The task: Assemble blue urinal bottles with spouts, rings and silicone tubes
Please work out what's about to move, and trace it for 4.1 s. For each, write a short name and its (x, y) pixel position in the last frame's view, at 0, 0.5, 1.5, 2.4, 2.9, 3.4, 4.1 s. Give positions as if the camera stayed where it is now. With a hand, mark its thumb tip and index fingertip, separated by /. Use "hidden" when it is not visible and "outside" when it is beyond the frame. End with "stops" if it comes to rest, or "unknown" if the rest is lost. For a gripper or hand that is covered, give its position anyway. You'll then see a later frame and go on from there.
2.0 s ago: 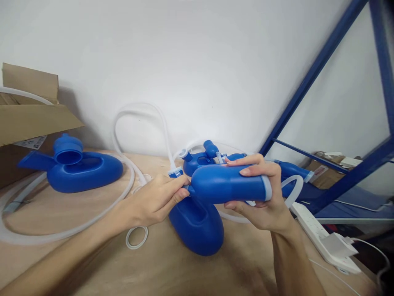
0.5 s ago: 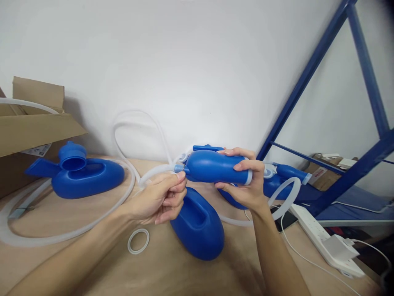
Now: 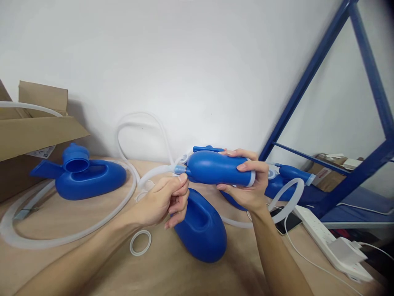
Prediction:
blue spout with white rim: (220, 169) (222, 168) (223, 165) (204, 170) (197, 186) (225, 148) (215, 171)
blue urinal bottle: (201, 225) (201, 225) (201, 225) (194, 229) (194, 226) (208, 173) (210, 199)
white silicone tube: (119, 127) (118, 127) (115, 128) (125, 132) (133, 132) (148, 114) (140, 135)
left hand: (191, 172)/(174, 197) (190, 169)/(173, 195) (185, 177)/(176, 181) (186, 180)/(181, 180) (183, 193)/(174, 193) (143, 168)/(149, 154) (139, 166)/(138, 165)
right hand: (213, 187)/(237, 172) (213, 185)/(239, 171) (217, 177)/(237, 158) (194, 224)/(210, 213) (196, 212)/(213, 214) (216, 170)/(232, 174) (214, 190)/(224, 190)

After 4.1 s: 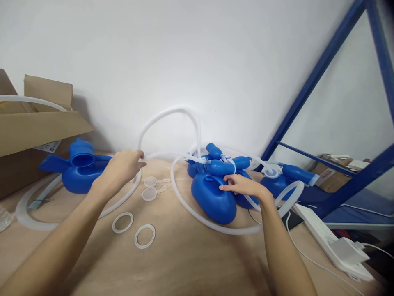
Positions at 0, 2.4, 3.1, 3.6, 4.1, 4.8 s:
blue urinal bottle: (83, 177) (134, 257) (188, 231) (180, 242) (180, 242) (182, 234)
blue spout with handle: (81, 153) (149, 205) (181, 203) (183, 209) stops
white plastic ring: (145, 236) (209, 210) (211, 205) (185, 194) (165, 178) (143, 203)
left hand: (143, 162)/(142, 161) (138, 191)/(120, 189) (170, 195)/(165, 194) (172, 205)/(182, 174) (162, 189)/(167, 157) (141, 213)/(147, 195)
right hand: (218, 188)/(228, 187) (199, 206)/(192, 209) (200, 200)/(200, 209) (188, 177)/(175, 178) (180, 191)/(182, 156) (194, 216)/(190, 210)

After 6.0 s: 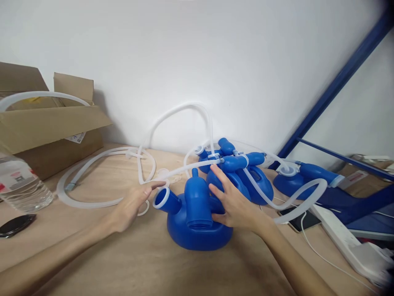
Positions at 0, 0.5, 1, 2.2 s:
blue spout with handle: (198, 201) (194, 203) (202, 193) (217, 193)
white plastic ring: (142, 208) hidden hidden (204, 188)
right hand: (208, 211)/(206, 183) (193, 220)/(187, 200) (200, 211)/(199, 180) (217, 189)/(213, 187)

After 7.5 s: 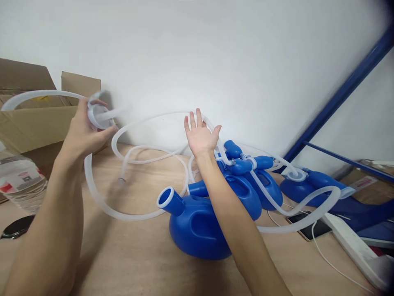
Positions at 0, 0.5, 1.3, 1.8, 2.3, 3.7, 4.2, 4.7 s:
white silicone tube: (126, 128) (121, 134) (119, 205) stops
blue urinal bottle: (201, 229) (201, 229) (206, 230) (205, 229) (205, 230) (207, 232) stops
white silicone tube: (114, 213) (119, 226) (133, 259) (133, 242) (131, 239) (136, 259) (146, 254) (146, 254)
right hand: (221, 121)/(205, 108) (215, 123)/(192, 120) (200, 215)/(196, 209) (197, 218)/(196, 203) (185, 199)/(185, 197) (187, 199)/(183, 201) (185, 202)/(181, 198) (189, 198)/(183, 196)

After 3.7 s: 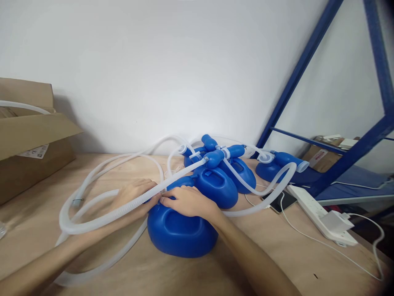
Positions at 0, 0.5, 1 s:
white silicone tube: (83, 276) (95, 268) (95, 268)

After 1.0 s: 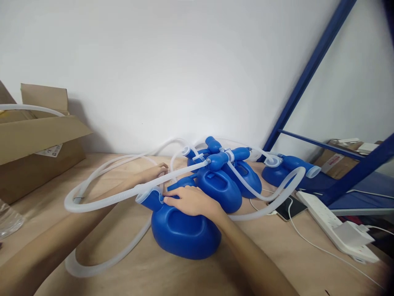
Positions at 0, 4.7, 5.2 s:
white silicone tube: (74, 207) (23, 242) (71, 133)
blue urinal bottle: (185, 229) (171, 224) (171, 224)
white silicone tube: (92, 271) (104, 244) (97, 247)
translucent cap with strap: hidden (193, 213) (214, 157)
left hand: (172, 169)/(173, 163) (56, 147)/(49, 151) unknown
right hand: (163, 198)/(161, 197) (174, 163)/(176, 196) (211, 135)/(208, 125)

